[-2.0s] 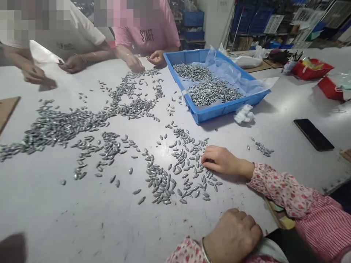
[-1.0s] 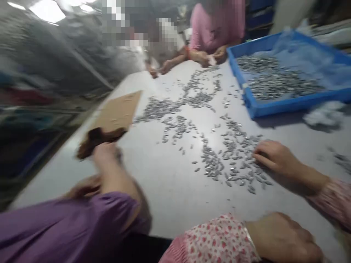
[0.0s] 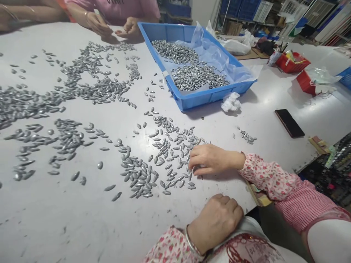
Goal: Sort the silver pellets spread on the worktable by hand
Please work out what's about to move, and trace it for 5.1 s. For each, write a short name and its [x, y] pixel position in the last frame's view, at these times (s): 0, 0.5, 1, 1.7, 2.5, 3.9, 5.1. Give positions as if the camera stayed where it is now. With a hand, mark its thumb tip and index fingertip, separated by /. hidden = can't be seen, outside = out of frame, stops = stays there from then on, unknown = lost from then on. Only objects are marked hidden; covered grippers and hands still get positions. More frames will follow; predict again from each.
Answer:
silver pellet: hidden hidden hidden hidden [200, 158] [229, 135] hidden
right hand: [192, 174]/[194, 172] [184, 180]/[188, 172] [189, 158]/[191, 161] [194, 159]/[199, 160] [202, 160]/[206, 161] [230, 135]/[231, 137] [184, 163]/[175, 139]

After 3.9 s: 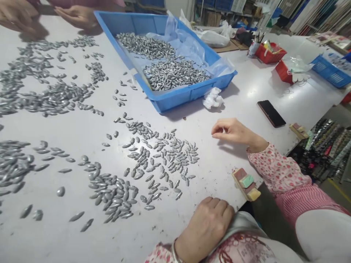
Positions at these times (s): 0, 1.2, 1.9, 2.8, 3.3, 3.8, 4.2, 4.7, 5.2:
handful of silver pellets: [174, 156] [167, 158] [161, 171] [158, 144] [180, 72] hidden hidden hidden hidden
handful of silver pellets: hidden hidden hidden [143, 133] [143, 133] [143, 133] [145, 140] [153, 159] [149, 168]
right hand: [213, 135]/[214, 137] [167, 172]/[154, 147] [166, 207]/[137, 172] [128, 156]/[140, 153] [168, 58]/[175, 69] [181, 175]/[161, 146] [149, 172]/[136, 143] [162, 180]/[140, 152] [142, 196]/[133, 166]

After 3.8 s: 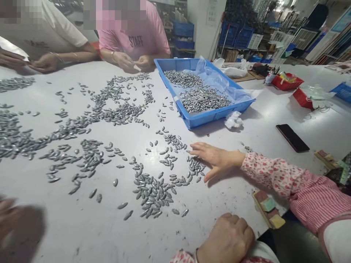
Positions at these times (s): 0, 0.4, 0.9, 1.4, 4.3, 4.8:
handful of silver pellets: [175, 143] [174, 150] [180, 167] [175, 175] [203, 93] hidden
right hand: [204, 185]/[190, 156] [178, 178]/[171, 151] [190, 185]/[176, 158] [172, 198]/[167, 170] [199, 83]/[202, 80] [199, 166]/[196, 164]

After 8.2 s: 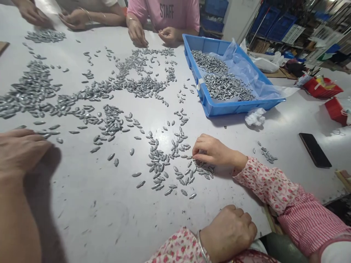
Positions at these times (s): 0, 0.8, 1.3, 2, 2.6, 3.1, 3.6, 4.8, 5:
right hand: [192, 156]/[195, 158] [188, 175]/[191, 172] [180, 176]/[183, 176] [176, 170]/[181, 169] [175, 172]/[179, 171] [171, 176]/[173, 174] [170, 175]/[177, 174] [208, 159]/[209, 161] [201, 163]/[203, 163]

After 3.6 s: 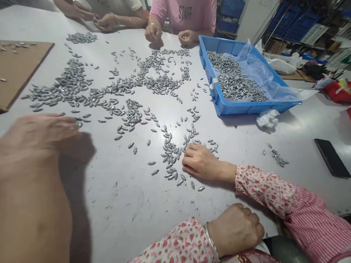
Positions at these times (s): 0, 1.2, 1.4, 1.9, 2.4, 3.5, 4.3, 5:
right hand: [181, 166]/[188, 167] [218, 155]/[218, 157] [211, 158]/[212, 159] [215, 162]/[218, 164] [214, 155]/[215, 158] [208, 148]/[209, 148] [212, 140]/[210, 140] [194, 153]/[197, 153]

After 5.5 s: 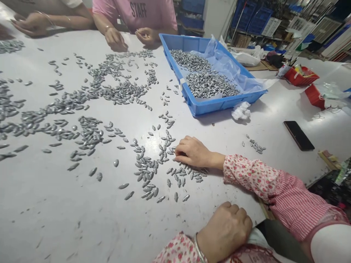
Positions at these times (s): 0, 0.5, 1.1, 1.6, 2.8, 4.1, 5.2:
left hand: [247, 226]/[244, 229] [247, 225]/[243, 229] [247, 225]/[244, 229] [246, 225]/[243, 229] [249, 228]/[243, 229] [241, 218]/[237, 226] unknown
right hand: [174, 159]/[179, 157] [195, 172]/[197, 172] [192, 170]/[198, 169] [200, 160]/[203, 161] [174, 149]/[176, 148] [173, 142]/[177, 143] [165, 149]/[169, 149]

